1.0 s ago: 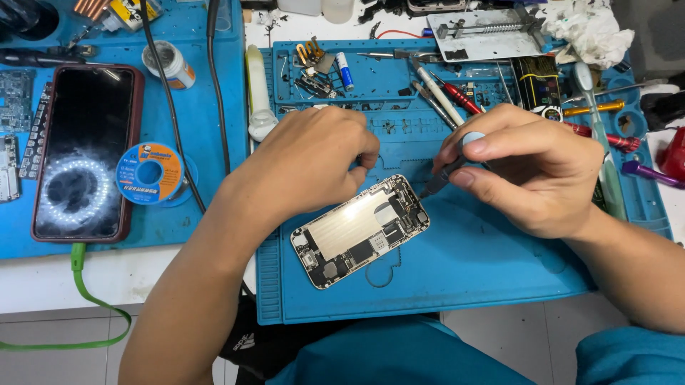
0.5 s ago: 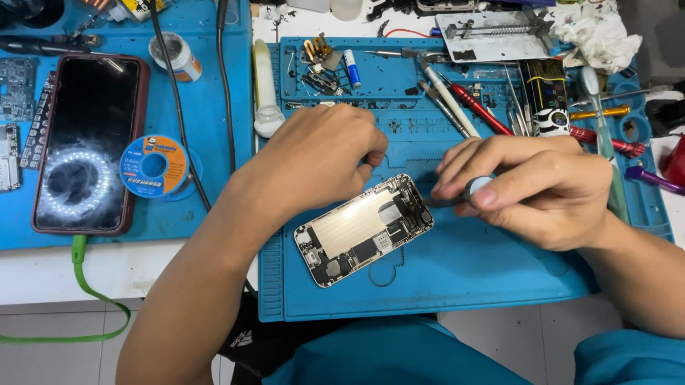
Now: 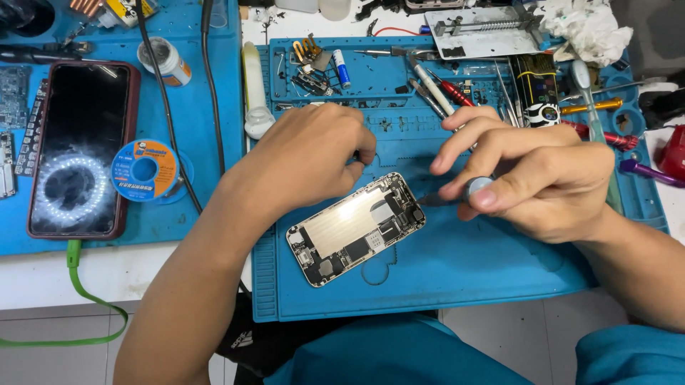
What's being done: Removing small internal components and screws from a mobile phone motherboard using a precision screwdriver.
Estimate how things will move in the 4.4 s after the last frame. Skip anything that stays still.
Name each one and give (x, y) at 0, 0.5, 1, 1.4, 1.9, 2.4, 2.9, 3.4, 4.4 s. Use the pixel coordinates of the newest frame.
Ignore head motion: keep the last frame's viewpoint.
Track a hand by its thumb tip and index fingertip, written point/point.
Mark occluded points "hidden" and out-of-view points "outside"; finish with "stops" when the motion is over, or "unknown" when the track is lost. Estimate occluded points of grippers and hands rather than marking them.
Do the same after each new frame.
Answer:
gray precision screwdriver: (452, 196) (452, 183) (447, 193) (453, 182) (443, 175) (451, 164) (454, 139) (455, 137) (456, 144)
left hand: (351, 161)/(359, 165) (353, 160)/(362, 161) (359, 161)/(362, 167) (358, 154)/(359, 166) (371, 150)/(360, 158) (361, 155)/(360, 162) (380, 177)/(385, 180) (392, 182)/(380, 183) (360, 163)/(371, 164)
right hand: (469, 212)/(478, 204) (461, 197)/(477, 186) (450, 218)/(466, 200) (472, 191)/(479, 182) (463, 182)/(460, 167) (467, 167)/(482, 138) (478, 138)/(512, 103) (480, 140)/(521, 107) (475, 142)/(510, 107)

